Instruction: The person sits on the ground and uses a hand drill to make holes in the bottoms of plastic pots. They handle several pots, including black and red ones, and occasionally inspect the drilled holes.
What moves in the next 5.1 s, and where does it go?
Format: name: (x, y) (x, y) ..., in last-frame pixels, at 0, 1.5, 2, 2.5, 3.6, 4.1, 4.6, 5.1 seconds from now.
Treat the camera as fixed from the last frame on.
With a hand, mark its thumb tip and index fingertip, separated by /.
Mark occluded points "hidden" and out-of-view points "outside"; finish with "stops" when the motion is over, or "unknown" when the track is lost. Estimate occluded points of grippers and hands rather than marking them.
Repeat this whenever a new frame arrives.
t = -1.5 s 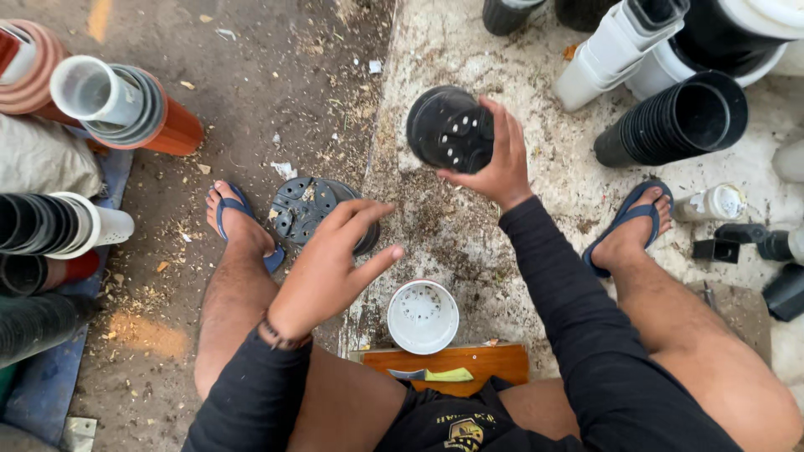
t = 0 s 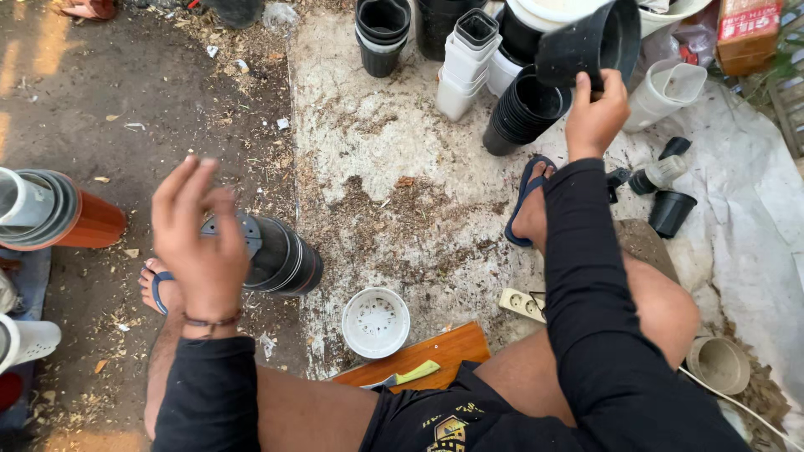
black plastic pot: (588, 48) (546, 81) stops
black plastic pot with white label: (251, 249) (248, 239) (241, 220) (338, 83) (367, 128) (393, 142) (405, 157) (379, 144)
left hand: (225, 193)/(213, 162) (278, 284)/(203, 250) (277, 287)/(201, 253) (260, 298)/(197, 256) (302, 118)/(290, 110) (247, 113)/(247, 94) (232, 113)/(235, 97) (262, 132)/(269, 117)
right hand: (574, 73)/(586, 77) (219, 279)/(176, 207) (233, 264)/(196, 215) (353, 56)/(321, 35) (382, 112)/(388, 118) (417, 121)/(399, 128) (418, 129)/(404, 135) (409, 114)/(389, 122)

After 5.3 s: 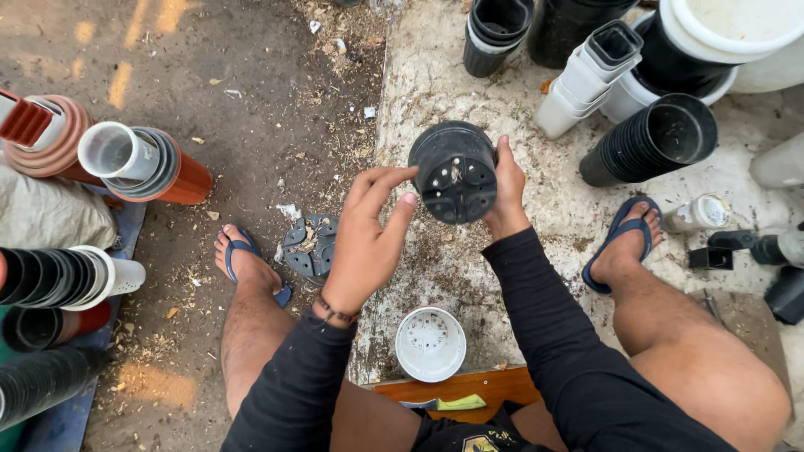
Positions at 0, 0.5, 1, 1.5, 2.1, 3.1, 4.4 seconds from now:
black plastic pot with white label: (454, 172) (473, 206) (487, 207) (496, 205) (502, 195) (503, 200) (546, 187)
left hand: (408, 199)/(411, 173) (446, 255)/(450, 215) (451, 257)/(463, 238) (451, 255)/(459, 239) (435, 240)/(428, 232) (441, 238)/(465, 217) (433, 201)/(429, 165)
right hand: (507, 136)/(479, 143) (546, 154)/(510, 157) (572, 160)/(527, 160) (588, 167)/(537, 156) (599, 162)/(546, 159) (605, 167)/(551, 161) (638, 163)/(590, 159)

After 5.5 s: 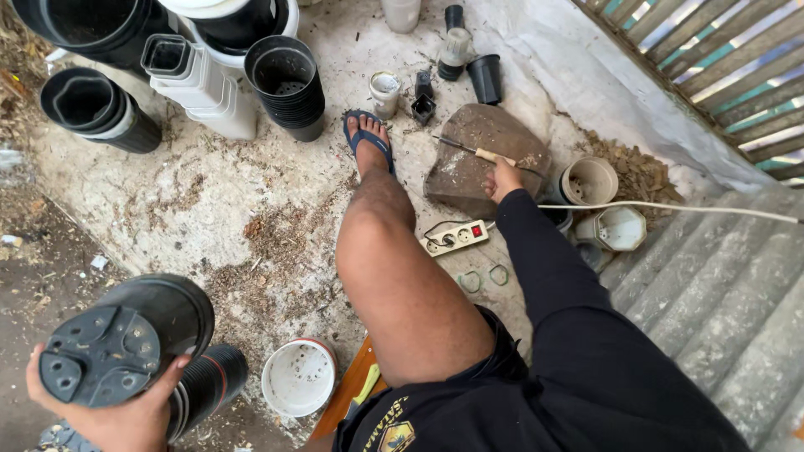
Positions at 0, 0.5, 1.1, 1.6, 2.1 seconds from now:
black plastic pot with white label: (126, 339) (144, 347) (121, 371) (108, 389) (107, 383)
wooden-handled metal hole-making tool: (484, 154) (481, 156) (463, 99) (355, 226) (338, 291)
left hand: (185, 359)/(36, 348) (206, 364)/(80, 353) (200, 380)/(52, 389) (197, 389)/(39, 407) (192, 385)/(66, 392)
right hand: (495, 149)/(489, 161) (501, 125)/(484, 152) (502, 110)/(488, 111) (403, 213)/(394, 214) (376, 282)/(371, 263)

